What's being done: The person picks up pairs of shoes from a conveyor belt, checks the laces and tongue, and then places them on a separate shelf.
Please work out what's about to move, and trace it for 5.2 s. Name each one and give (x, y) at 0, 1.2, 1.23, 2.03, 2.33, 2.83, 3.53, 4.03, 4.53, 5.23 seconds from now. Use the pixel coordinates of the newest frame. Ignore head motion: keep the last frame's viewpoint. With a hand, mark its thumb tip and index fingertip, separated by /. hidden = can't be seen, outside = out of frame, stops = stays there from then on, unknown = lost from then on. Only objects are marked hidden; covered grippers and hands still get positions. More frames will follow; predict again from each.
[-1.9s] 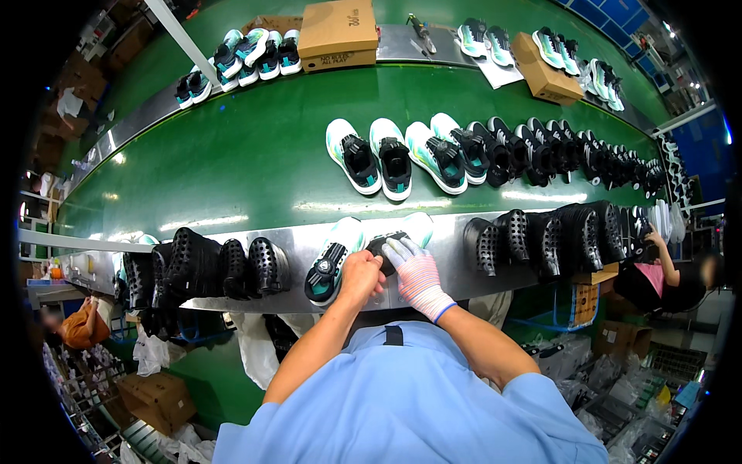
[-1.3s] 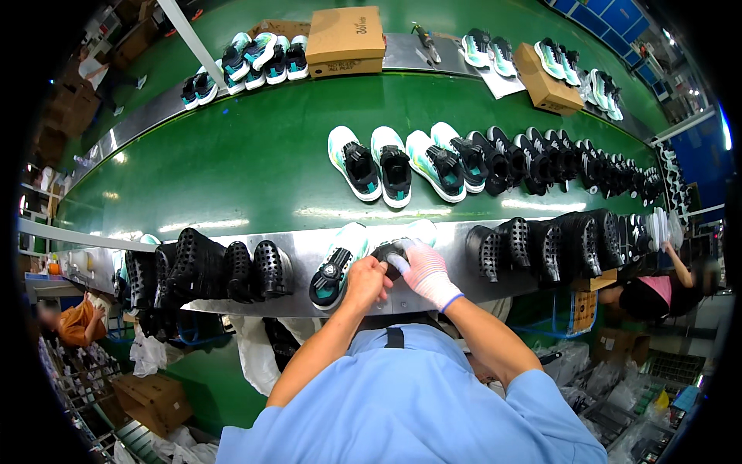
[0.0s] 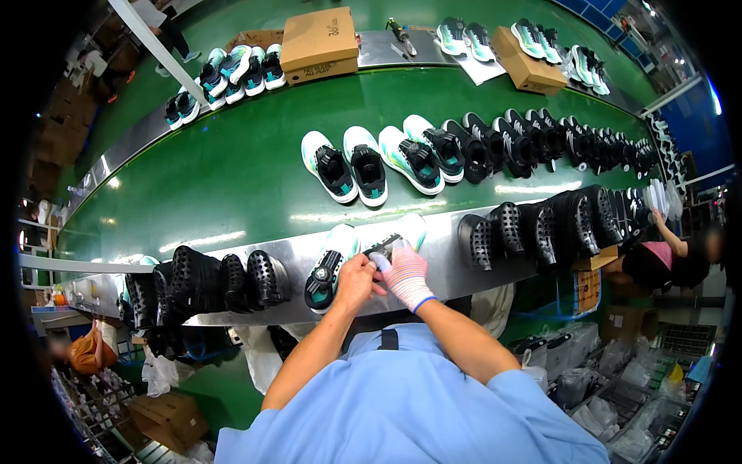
white and mint sneaker with black dial tongue: (330, 269) (330, 269) (330, 269) (330, 269) (330, 269) (330, 269) (330, 269) (330, 269) (337, 269) (333, 286)
white and mint sneaker with black dial tongue: (392, 244) (392, 245) (393, 244) (398, 250) (398, 252) (399, 256) (399, 249) (381, 270) stops
left hand: (373, 262)/(376, 269) (374, 263)/(376, 270) (375, 263)/(377, 270) (376, 263)/(379, 269) (377, 262)/(379, 269) (376, 265)/(378, 272) (378, 263)/(381, 270) (365, 315)/(352, 302) (344, 323)/(339, 303) (382, 342)/(364, 330)
right hand: (376, 258)/(389, 247) (379, 260)/(385, 247) (378, 259)/(387, 247) (386, 263)/(391, 250) (388, 265)/(393, 253) (385, 268)/(386, 252) (381, 256)/(396, 251) (380, 288)/(375, 268) (381, 299)/(391, 255) (400, 233)/(396, 220)

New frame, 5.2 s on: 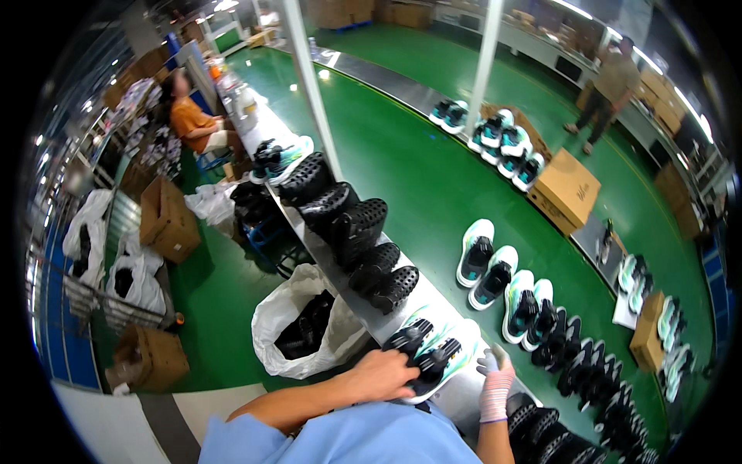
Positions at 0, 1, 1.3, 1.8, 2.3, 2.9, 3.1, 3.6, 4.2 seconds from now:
white and mint sneaker with black dial tongue: (412, 333) (262, 126) (278, 151) (278, 151) (278, 151) (278, 151) (278, 151) (278, 151) hidden
white and mint sneaker with black dial tongue: (442, 360) (289, 141) (283, 165) (283, 165) (283, 165) (283, 165) (283, 165) (283, 165) hidden
white and mint sneaker with black dial tongue: (475, 253) (475, 253) (475, 253) (475, 253) (475, 253) (475, 253) (475, 253) (475, 253) (445, 223)
white and mint sneaker with black dial tongue: (494, 277) (494, 277) (494, 277) (494, 277) (494, 277) (494, 277) (494, 277) (494, 277) (465, 249)
white and mint sneaker: (288, 160) (288, 160) (276, 143) (290, 155) (293, 160) (286, 153) (288, 153) (279, 133) hidden
left hand: (408, 395)/(408, 377) (240, 171)/(236, 158) (270, 172)/(270, 171) (284, 185)/(282, 182) (290, 188)/(291, 178) (278, 182)/(286, 168) (278, 176)/(287, 163) (270, 167)/(270, 156) (445, 272)/(454, 254)
right hand: (487, 353)/(491, 344) (443, 278)/(447, 270) (447, 268)/(451, 264) (441, 267)/(446, 263) (443, 277)/(449, 273) (452, 283)/(456, 281) (455, 292)/(461, 288) (460, 308)/(466, 304) (465, 342)/(482, 335)

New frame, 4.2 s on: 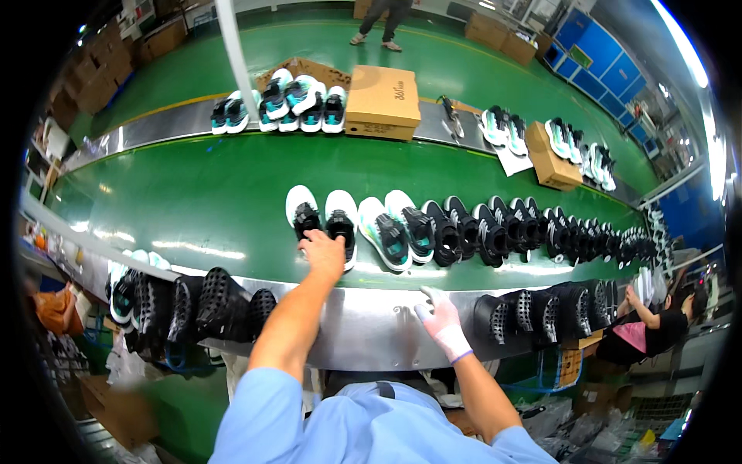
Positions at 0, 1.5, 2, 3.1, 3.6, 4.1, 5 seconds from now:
white and mint sneaker with black dial tongue: (305, 218) (367, 332) (379, 345) (372, 331) (368, 336) (368, 333) (362, 331)
white and mint sneaker with black dial tongue: (341, 226) (396, 322) (422, 316) (429, 316) stops
left hand: (341, 264)/(335, 240) (386, 339)/(390, 314) (376, 364)/(368, 336) (352, 350)/(346, 324) (363, 356)/(348, 344) (361, 349)/(364, 358) (361, 349)/(367, 359)
right hand: (414, 309)/(421, 289) (393, 342)/(403, 323) (427, 330)/(437, 319) (388, 357)/(388, 338) (376, 342)/(360, 331) (392, 345)/(374, 328) (364, 344)/(371, 331)

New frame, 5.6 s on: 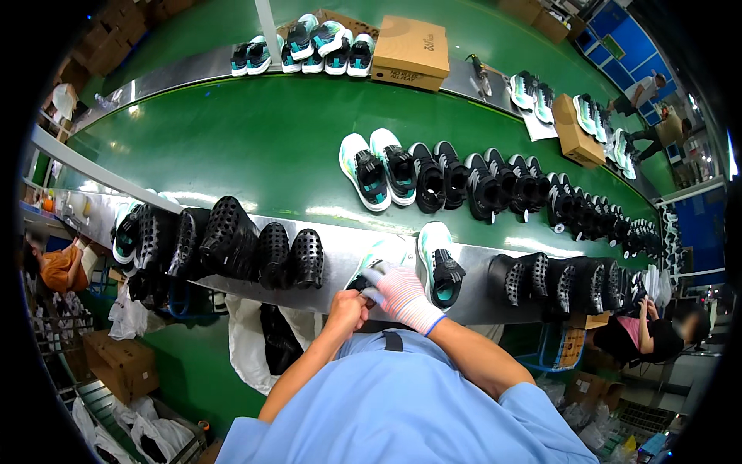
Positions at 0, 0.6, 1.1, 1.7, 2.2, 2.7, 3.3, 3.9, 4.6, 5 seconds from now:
left hand: (365, 295)/(369, 307) (364, 295)/(368, 306) (365, 292)/(370, 304) (365, 295)/(369, 307) (359, 299)/(368, 306) (365, 296)/(369, 306) (363, 297)/(369, 307) (363, 297)/(368, 308) (366, 301)/(357, 301) (409, 296)/(402, 289)
right hand: (365, 290)/(374, 280) (365, 289)/(371, 275) (367, 288)/(370, 276) (368, 290)/(372, 275) (369, 294)/(370, 279) (366, 291)/(374, 275) (370, 292)/(370, 277) (366, 293)/(367, 277) (465, 286)/(472, 275) (444, 286)/(438, 263)

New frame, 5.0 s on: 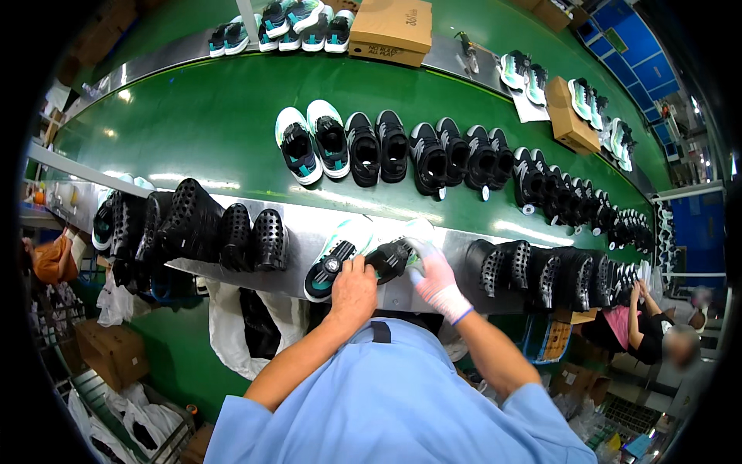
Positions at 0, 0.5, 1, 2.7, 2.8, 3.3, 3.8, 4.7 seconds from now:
white and mint sneaker with black dial tongue: (397, 252) (401, 257) (402, 255) (407, 257) stops
left hand: (376, 281)/(370, 274) (374, 278)/(370, 265) (388, 266)/(376, 268) stops
right hand: (414, 272)/(408, 247) (398, 274)/(380, 249) (401, 278)/(383, 247) (399, 264)/(409, 259) (396, 266)/(402, 258) (394, 268)/(402, 250) (391, 264)/(402, 257) (399, 272)/(400, 259)

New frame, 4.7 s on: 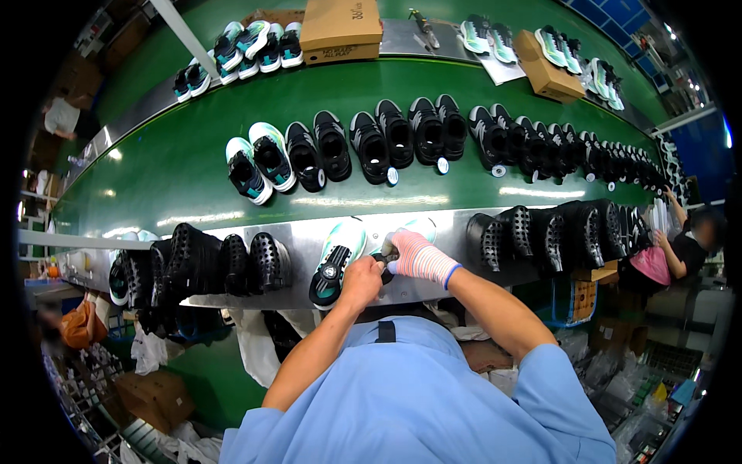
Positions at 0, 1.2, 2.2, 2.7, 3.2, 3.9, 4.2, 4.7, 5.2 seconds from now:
white and mint sneaker with black dial tongue: (336, 263) (336, 263) (336, 263) (336, 263) (340, 258) (350, 275) (333, 258) (339, 261) (344, 262)
white and mint sneaker with black dial tongue: (400, 247) (403, 248) (404, 247) (384, 265) (373, 260) (387, 264) (367, 248) (372, 254) (376, 255)
pair of black and grey sneakers: (437, 129) (437, 129) (437, 129) (437, 129) (437, 129) (419, 123) (431, 132) (428, 142) (428, 142)
pair of black and grey sneakers: (381, 139) (381, 139) (381, 139) (381, 139) (381, 139) (381, 139) (381, 139) (345, 133) (364, 148)
left hand: (382, 263)/(378, 275) (382, 265)/(379, 276) (381, 264)/(380, 276) (329, 312)/(328, 303) (369, 311)/(359, 297) (400, 313)/(382, 308) (379, 300)/(364, 294) (373, 307)/(362, 298) (378, 309)/(366, 300)
right hand: (391, 266)/(391, 253) (391, 265)/(397, 253) (386, 262)/(398, 256) (378, 280)/(382, 268) (382, 248)/(388, 234) (411, 161)/(422, 149) (421, 168)/(434, 161) (362, 182)/(361, 161) (317, 197)/(311, 167)

